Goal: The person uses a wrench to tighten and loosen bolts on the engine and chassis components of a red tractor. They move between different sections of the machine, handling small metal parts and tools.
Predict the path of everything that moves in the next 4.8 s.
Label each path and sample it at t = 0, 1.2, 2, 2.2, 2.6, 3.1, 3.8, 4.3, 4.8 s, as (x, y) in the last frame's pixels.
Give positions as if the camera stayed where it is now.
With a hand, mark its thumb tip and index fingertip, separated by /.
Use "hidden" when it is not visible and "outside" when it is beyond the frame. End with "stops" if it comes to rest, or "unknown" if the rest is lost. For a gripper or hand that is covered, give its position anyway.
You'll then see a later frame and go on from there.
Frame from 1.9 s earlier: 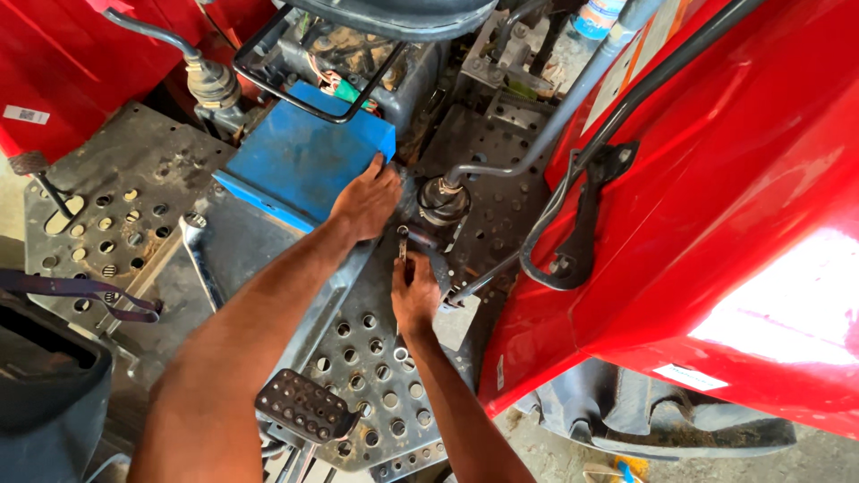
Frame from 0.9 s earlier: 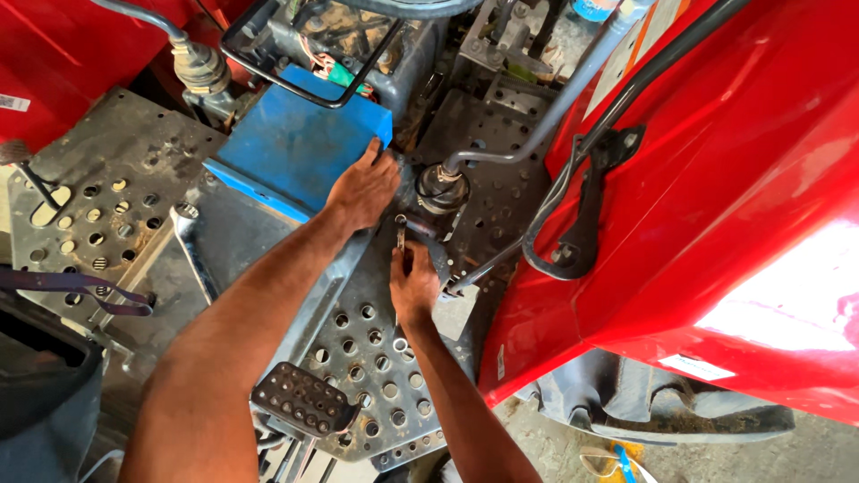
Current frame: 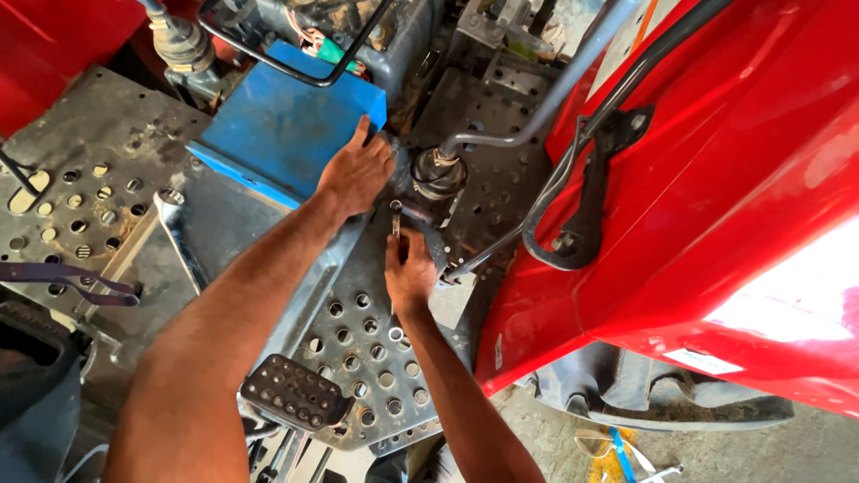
blue metal box: (287, 125) (287, 125) (287, 125) (287, 125) (282, 122) (252, 130) (258, 130) (277, 141) (280, 132)
left hand: (375, 184)/(378, 161) (361, 292)/(366, 287) (369, 195)/(378, 167) (360, 157)/(373, 115) (382, 121)/(386, 91) (363, 131)/(367, 111) (357, 129)/(372, 112) (351, 180)/(372, 138) (322, 217)/(332, 160)

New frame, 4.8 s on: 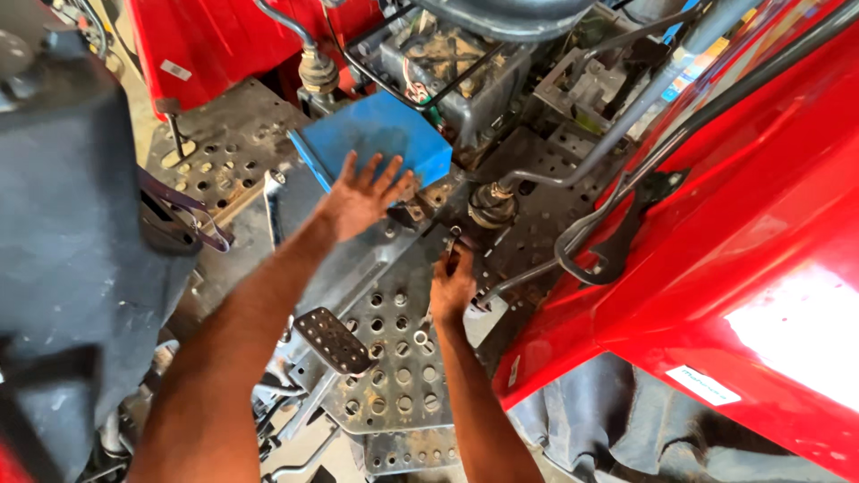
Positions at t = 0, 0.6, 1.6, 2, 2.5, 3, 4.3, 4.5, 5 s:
blue metal box: (372, 145) (308, 162) (300, 160) stops
small silver ring wrench: (443, 270) (436, 269) (416, 285) stops
large ring wrench with yellow band: (275, 228) (275, 228) (309, 262) (420, 258) (396, 216) (372, 189) (378, 230) (388, 242) (438, 263)
left hand: (386, 219)/(407, 173) (268, 205)/(252, 153) (315, 235)/(328, 241) (431, 251)/(438, 255) (406, 211)/(402, 189) (392, 214)/(390, 182) (317, 347)/(313, 344) (318, 352)/(317, 345) (317, 348)/(304, 334)
right hand: (440, 260)/(450, 249) (435, 257)/(446, 246) (465, 351)/(438, 334) (432, 335)/(420, 333) (371, 269)/(369, 276) (353, 254)/(346, 259) (313, 275)/(323, 270) (336, 285)/(348, 279) (407, 292)/(421, 288)

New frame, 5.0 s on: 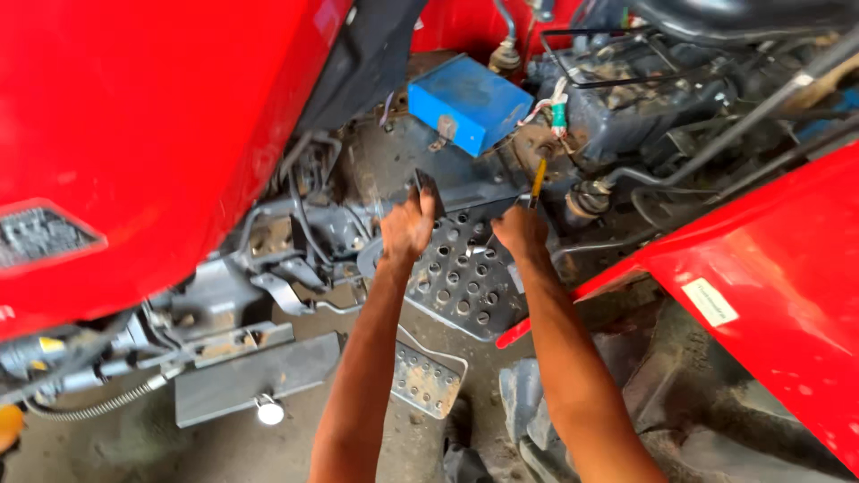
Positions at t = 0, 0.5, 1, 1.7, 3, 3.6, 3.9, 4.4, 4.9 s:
large ring wrench with yellow band: (534, 196) (535, 184) (528, 189) (503, 184) (495, 162) (525, 196) (550, 188) (532, 187) (524, 189)
left hand: (426, 189)/(416, 189) (416, 149)/(419, 169) (551, 120)/(553, 119) (544, 145)/(548, 146) (554, 141)/(555, 140) (548, 143)/(548, 145) (543, 145)/(546, 146) (549, 139)/(555, 140) (547, 140)/(553, 140)
right hand: (493, 220)/(504, 226) (531, 179)/(534, 182) (531, 180)/(525, 184) (516, 169)/(507, 173) (508, 157)/(499, 155) (524, 188)/(518, 191) (551, 179)/(543, 195) (534, 184)/(522, 188) (527, 187)/(522, 186)

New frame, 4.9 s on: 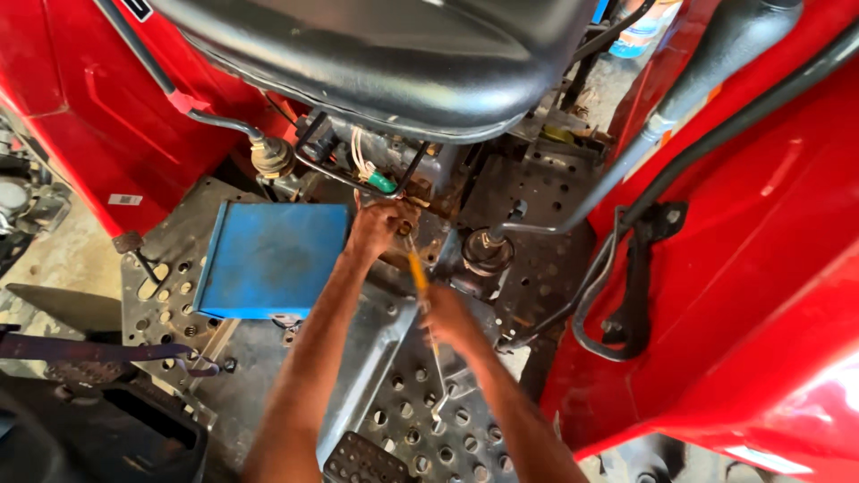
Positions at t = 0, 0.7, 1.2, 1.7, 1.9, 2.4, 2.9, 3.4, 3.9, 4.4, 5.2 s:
large ring wrench with yellow band: (425, 295) (374, 286) (448, 280) (371, 294) (453, 275) (366, 295) (372, 294) (367, 292) (450, 269) (370, 294) (445, 286)
right hand: (427, 294)/(419, 291) (372, 290)/(364, 291) (450, 280)/(450, 289) (382, 292)/(373, 291) (448, 282)/(448, 280) (372, 293)/(365, 293) (379, 294)/(373, 296) (375, 291)/(366, 295) (447, 259)/(451, 264) (382, 275)/(374, 270) (447, 286)/(445, 294)

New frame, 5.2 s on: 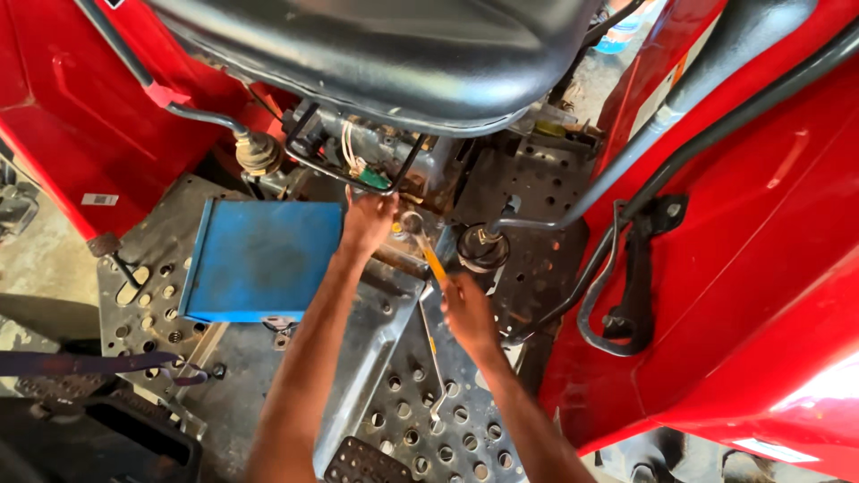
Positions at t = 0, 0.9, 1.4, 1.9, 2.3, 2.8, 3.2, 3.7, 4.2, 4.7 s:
large ring wrench with yellow band: (446, 284) (465, 380) (465, 395) stops
left hand: (398, 203)/(396, 207) (399, 233)/(388, 205) (417, 315)/(401, 315) outside outside (389, 427)/(369, 425) (381, 412)/(362, 420) (378, 406)/(364, 413) (364, 366)/(346, 353) (331, 288)/(306, 262)
right hand: (446, 284)/(444, 292) (461, 367)/(467, 362) (478, 394)/(477, 379) (565, 478)/(511, 482) outside (426, 299)/(432, 293) (385, 231)/(389, 203) (382, 221)/(388, 217) (386, 222)/(394, 206) (382, 215)/(388, 201)

